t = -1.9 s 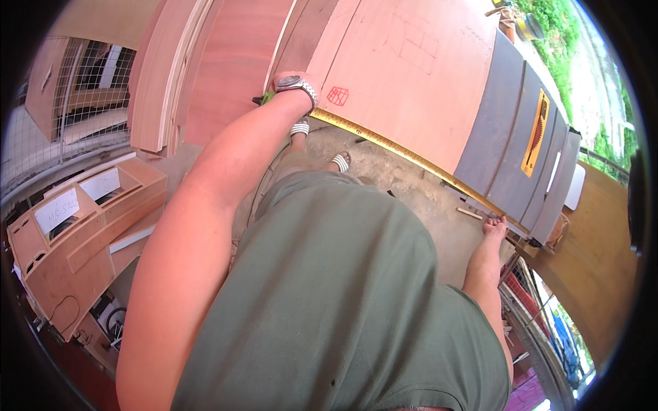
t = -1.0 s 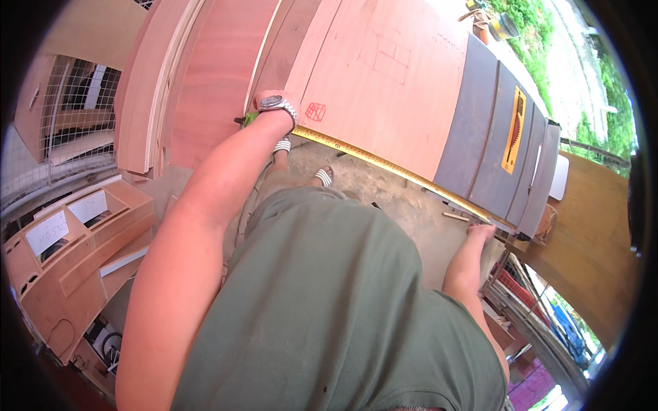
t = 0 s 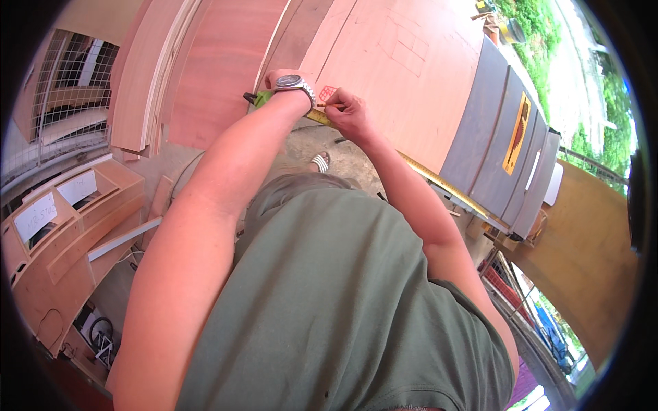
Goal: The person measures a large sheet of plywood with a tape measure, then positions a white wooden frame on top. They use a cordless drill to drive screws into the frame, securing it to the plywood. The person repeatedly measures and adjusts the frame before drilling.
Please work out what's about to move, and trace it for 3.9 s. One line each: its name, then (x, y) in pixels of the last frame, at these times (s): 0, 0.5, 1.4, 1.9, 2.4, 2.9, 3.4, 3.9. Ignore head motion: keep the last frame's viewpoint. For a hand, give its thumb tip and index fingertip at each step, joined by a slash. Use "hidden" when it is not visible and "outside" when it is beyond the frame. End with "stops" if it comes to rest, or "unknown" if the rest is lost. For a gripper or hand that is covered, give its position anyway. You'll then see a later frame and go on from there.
yellow pencil: (328, 105) (356, 93) (328, 111) stops
right hand: (329, 108)/(329, 105) (360, 95)/(362, 88) (336, 111)/(335, 108) stops

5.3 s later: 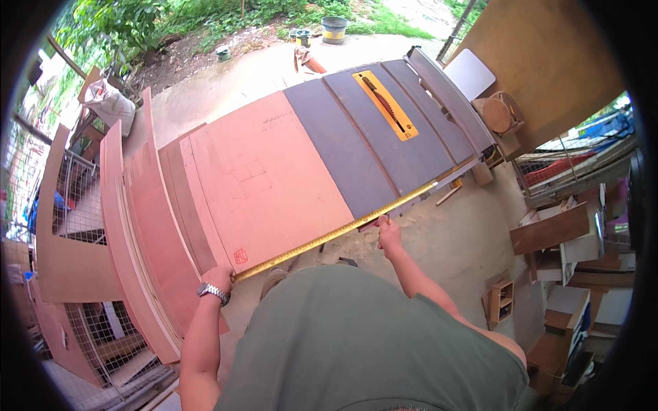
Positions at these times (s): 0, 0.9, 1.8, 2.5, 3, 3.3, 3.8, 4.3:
green tape measure with yellow blade: (226, 279) (175, 164) (175, 149) (178, 147) (180, 146) (178, 149) stops
yellow pencil: hidden (319, 94) (285, 103) (280, 98) (276, 93) (272, 92) (265, 90) hidden
left hand: (228, 279)/(229, 280) (183, 165)/(181, 166) (171, 163)/(167, 163) (165, 161)/(162, 162) (166, 158)/(162, 158) (162, 161)/(158, 160) (153, 164)/(149, 163) (152, 163)/(147, 163)
right hand: (379, 214)/(376, 224) (309, 96)/(311, 102) (292, 96)/(290, 94) (288, 94)/(287, 97) (286, 93)/(285, 93) (282, 92)/(283, 93) (275, 89)/(277, 89) (271, 87)/(273, 87)

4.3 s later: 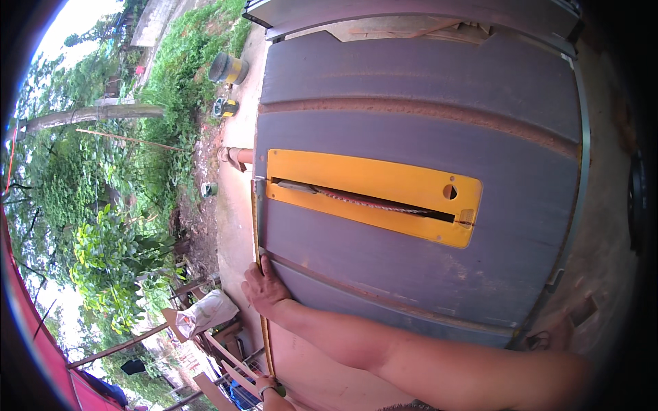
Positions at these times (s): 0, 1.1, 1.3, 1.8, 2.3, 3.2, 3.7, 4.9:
green tape measure with yellow blade: (279, 388) (279, 387) (279, 388) (280, 389) (279, 388) (282, 363) stops
yellow pencil: hidden hidden hidden hidden (251, 302) hidden hidden (275, 348)
left hand: (273, 376)/(270, 376) (274, 376)/(270, 377) (274, 375)/(270, 377) (273, 376)/(269, 377) (274, 375)/(271, 376) (277, 357)/(279, 354) stops
right hand: (249, 291)/(252, 281) (250, 290)/(253, 281) (250, 292)/(253, 281) (251, 290)/(252, 280) (253, 289)/(255, 280) (276, 237)/(274, 235) (250, 276)/(242, 278) (271, 346)/(271, 343)

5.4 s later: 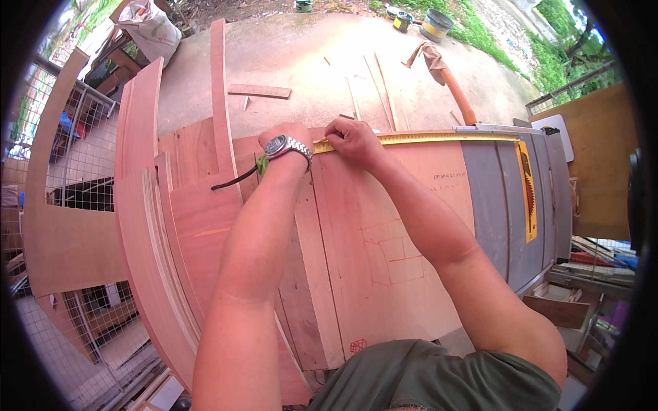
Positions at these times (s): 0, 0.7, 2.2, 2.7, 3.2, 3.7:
green tape measure with yellow blade: (264, 163) (263, 167) (292, 177) (384, 387) outside outside
yellow pencil: (322, 141) (322, 144) hidden (566, 280) (574, 310) hidden
left hand: (296, 140)/(294, 142) (297, 142)/(295, 143) (291, 164)/(294, 162) (382, 371)/(378, 368) (392, 390)/(383, 384) (364, 396)/(355, 390)
right hand: (331, 135)/(330, 133) (330, 136)/(330, 136) (486, 274)/(482, 277) (581, 279)/(579, 265) (586, 311)/(587, 307) (583, 331)/(592, 326)

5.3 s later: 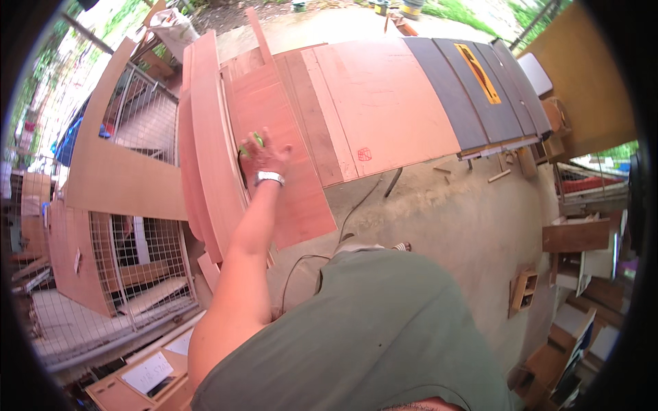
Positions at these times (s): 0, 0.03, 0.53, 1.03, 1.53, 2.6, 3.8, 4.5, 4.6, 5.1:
long white wooden strip: (250, 378) (250, 378) (250, 378) (250, 378) (250, 378) (250, 378) (247, 394) (327, 207) (341, 173) (341, 105)
left hand: (289, 147)/(268, 128) (296, 148)/(273, 129) (385, 249)/(386, 246) (405, 315)/(403, 323) (376, 310)/(381, 298) (415, 308)/(421, 300) (379, 350)/(375, 374) (387, 292)/(369, 299) (385, 263)/(367, 269) (359, 179)/(335, 184)
right hand: (439, 299)/(439, 307) (439, 296)/(439, 303) (447, 218)/(451, 224) (428, 190)/(434, 190) (391, 218)/(399, 212) (270, 334)/(266, 327) (196, 379)/(198, 370) (336, 114)/(324, 115) (386, 104)/(375, 106) (467, 174)/(465, 174)

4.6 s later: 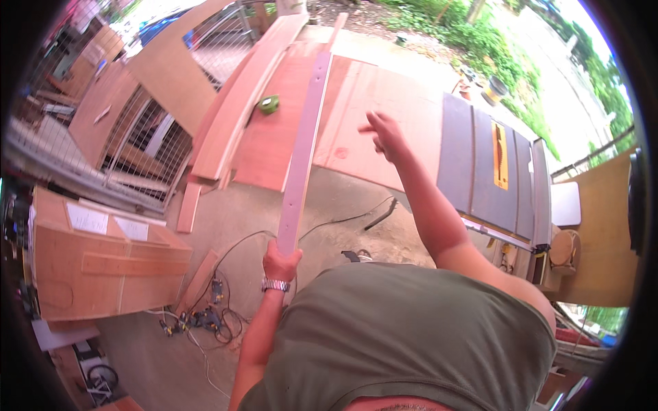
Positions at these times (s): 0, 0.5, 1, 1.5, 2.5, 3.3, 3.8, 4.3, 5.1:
long white wooden strip: (304, 149) (342, 113) (340, 116) (338, 123) (337, 125) (336, 128) (336, 128) (335, 127) (338, 122)
left hand: (299, 250)/(282, 245) (329, 178)/(309, 171) (330, 142)/(319, 124) (341, 113)/(345, 97) stops
right hand: (367, 115)/(364, 118) (432, 237)/(432, 238) (407, 263)/(407, 266) (312, 185)/(314, 191) (314, 188)/(315, 186) stops

